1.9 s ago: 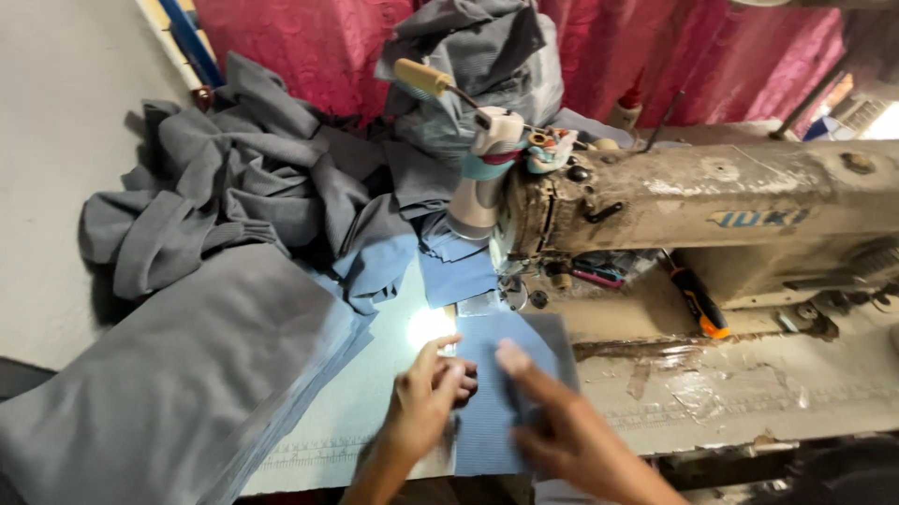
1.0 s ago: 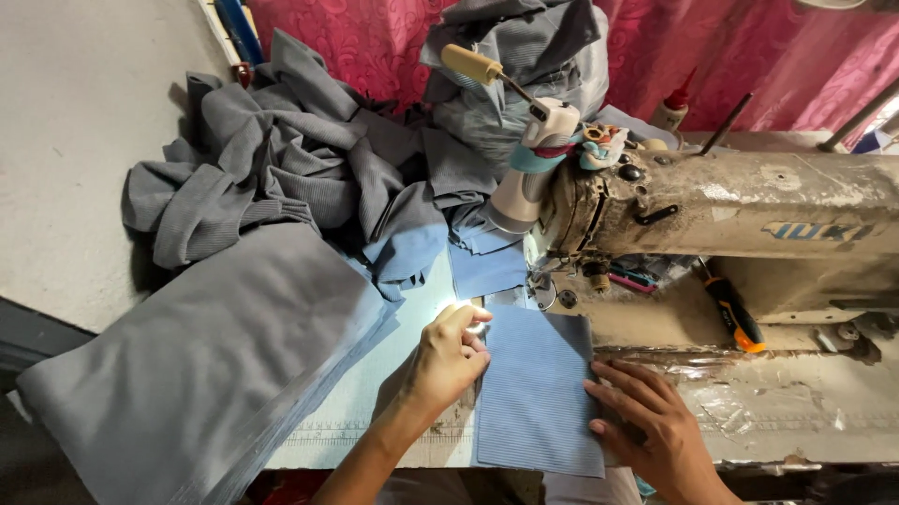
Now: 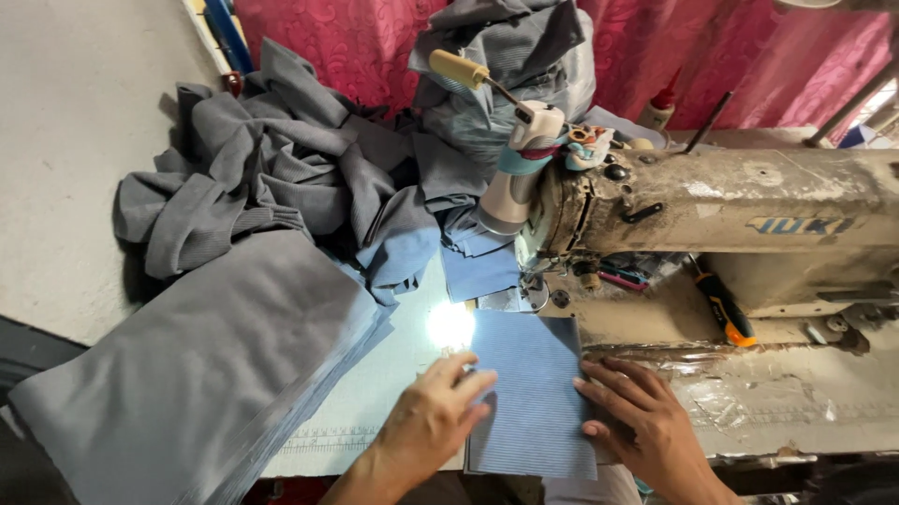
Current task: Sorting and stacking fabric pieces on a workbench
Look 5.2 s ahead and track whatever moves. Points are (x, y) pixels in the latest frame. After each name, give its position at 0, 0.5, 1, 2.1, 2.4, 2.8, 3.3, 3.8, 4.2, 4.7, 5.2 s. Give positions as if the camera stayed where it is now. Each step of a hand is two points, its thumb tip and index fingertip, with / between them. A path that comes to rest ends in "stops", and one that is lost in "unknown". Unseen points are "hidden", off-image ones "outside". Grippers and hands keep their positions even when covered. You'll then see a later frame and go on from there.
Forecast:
grey-blue ribbed fabric piece: (531, 396) (528, 395) (520, 374) (514, 337) (507, 320) (512, 309) (503, 275) (485, 268) stops
grey-blue ribbed fabric piece: (197, 368) (197, 368) (197, 368) (197, 368) (197, 368) (197, 368) (197, 368) (197, 368) (188, 354) (262, 282) (188, 368)
left hand: (481, 404)/(486, 378) (568, 412)/(566, 355) (547, 380)/(534, 319) (532, 399)/(530, 349) (522, 369)/(523, 322) (513, 329)/(513, 288) (503, 290)/(513, 265) (462, 284)/(464, 281) (324, 325)/(306, 325) (275, 312)/(263, 309) (288, 310)/(286, 313)
right hand: (582, 426)/(575, 380) (575, 424)/(569, 377) (552, 339)/(549, 303) (555, 408)/(550, 383) (556, 388)/(550, 367) (549, 356)/(545, 330) (544, 306)/(547, 291) (548, 309)/(545, 283) (550, 317)/(542, 281) (586, 342)/(580, 323) (610, 349)/(607, 334)

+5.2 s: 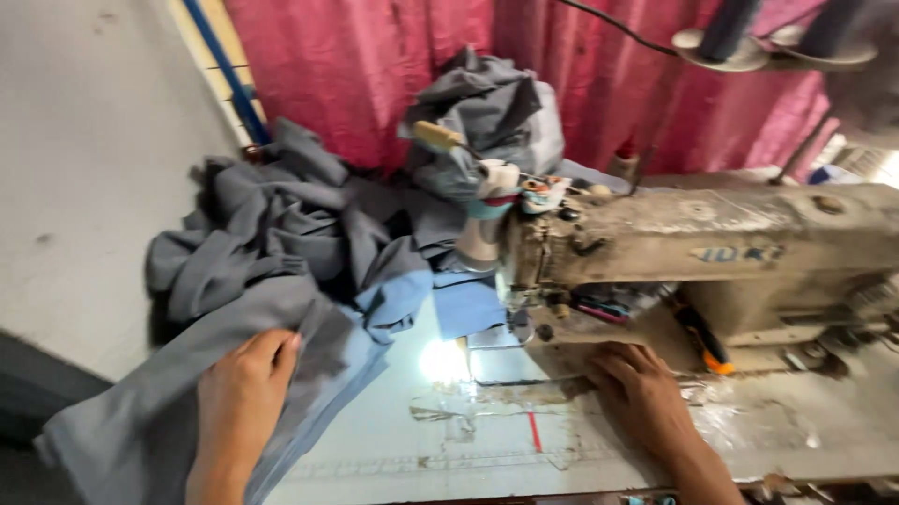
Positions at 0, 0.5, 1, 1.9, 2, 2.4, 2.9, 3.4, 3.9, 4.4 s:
grey-blue ribbed fabric piece: (204, 393) (368, 392) (485, 416) (498, 418) (500, 421) (497, 423) (491, 418) (500, 399) (496, 388) (495, 381)
left hand: (293, 345)/(291, 348) (468, 381)/(482, 368) (497, 450)/(485, 395) (471, 410)/(467, 372) (469, 412)/(467, 368) (459, 399)/(462, 367) (468, 383)/(465, 379) (530, 410)/(517, 355) (521, 400)/(513, 343) (515, 394)/(511, 338)
right hand: (591, 377)/(588, 362) (589, 376)/(553, 354) (568, 403)/(557, 380) (547, 416)/(533, 380) (542, 435)/(531, 402) (544, 438)/(535, 409) (544, 439)/(535, 409) (537, 394)/(528, 355) (533, 384)/(525, 343) (531, 375)/(524, 335)

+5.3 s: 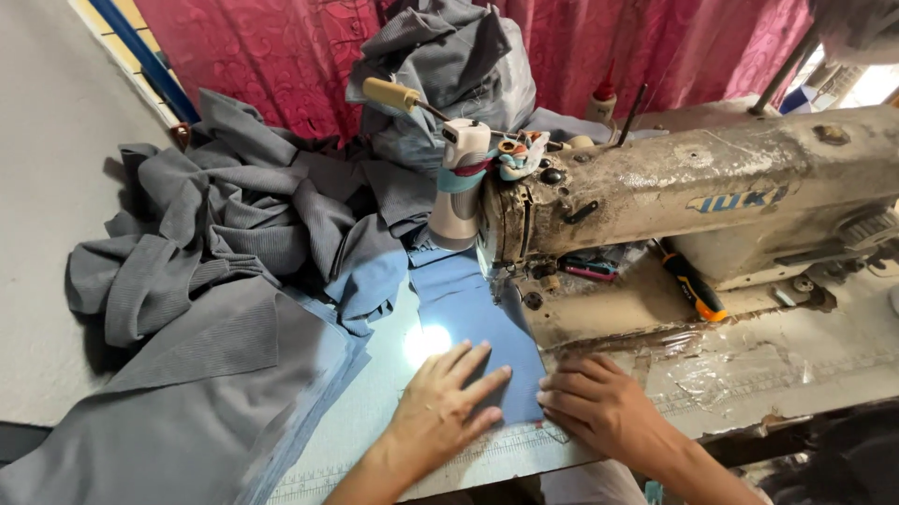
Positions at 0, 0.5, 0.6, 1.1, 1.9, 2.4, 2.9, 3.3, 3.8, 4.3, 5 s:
grey-blue ribbed fabric piece: (480, 351) (479, 321) (477, 313) (458, 285) (435, 291) stops
left hand: (505, 413)/(509, 367) (483, 346)/(490, 311) (478, 336)/(486, 304) (464, 300)/(473, 275) (527, 253)/(533, 255) (481, 268)/(478, 277) (499, 321)/(498, 298) (500, 320)/(504, 338) (519, 292)/(525, 302) (498, 287)/(507, 299) (568, 291)/(574, 305)
right hand: (542, 411)/(536, 397) (529, 359)/(523, 345) (526, 346)/(524, 336) (515, 313)/(511, 288) (520, 315)/(519, 293) (521, 313)/(518, 292) (520, 315)/(508, 283) (523, 316)/(510, 283) (526, 316)/(523, 299) (518, 321)/(507, 282) (534, 322)/(537, 331)

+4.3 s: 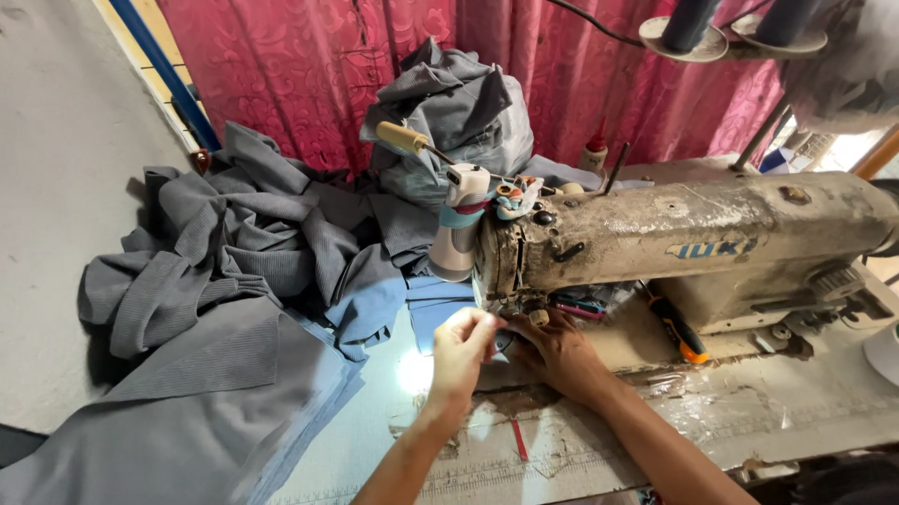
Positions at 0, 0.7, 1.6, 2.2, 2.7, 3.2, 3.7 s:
pink and teal thread snips: (579, 309) (579, 309) (579, 309) (579, 309) (575, 320) (513, 364) (548, 372)
left hand: (495, 321)/(503, 333) (561, 328)/(566, 342) (598, 489)/(589, 476) (495, 354)/(491, 367) (480, 348)/(476, 356) (488, 354)/(482, 361) (489, 350)/(481, 361)
right hand: (512, 356)/(503, 318) (528, 359)/(530, 367) (572, 427)/(567, 431) (596, 342)/(591, 324) (604, 339)/(581, 312) (500, 366)/(514, 351) (549, 379)/(550, 363)

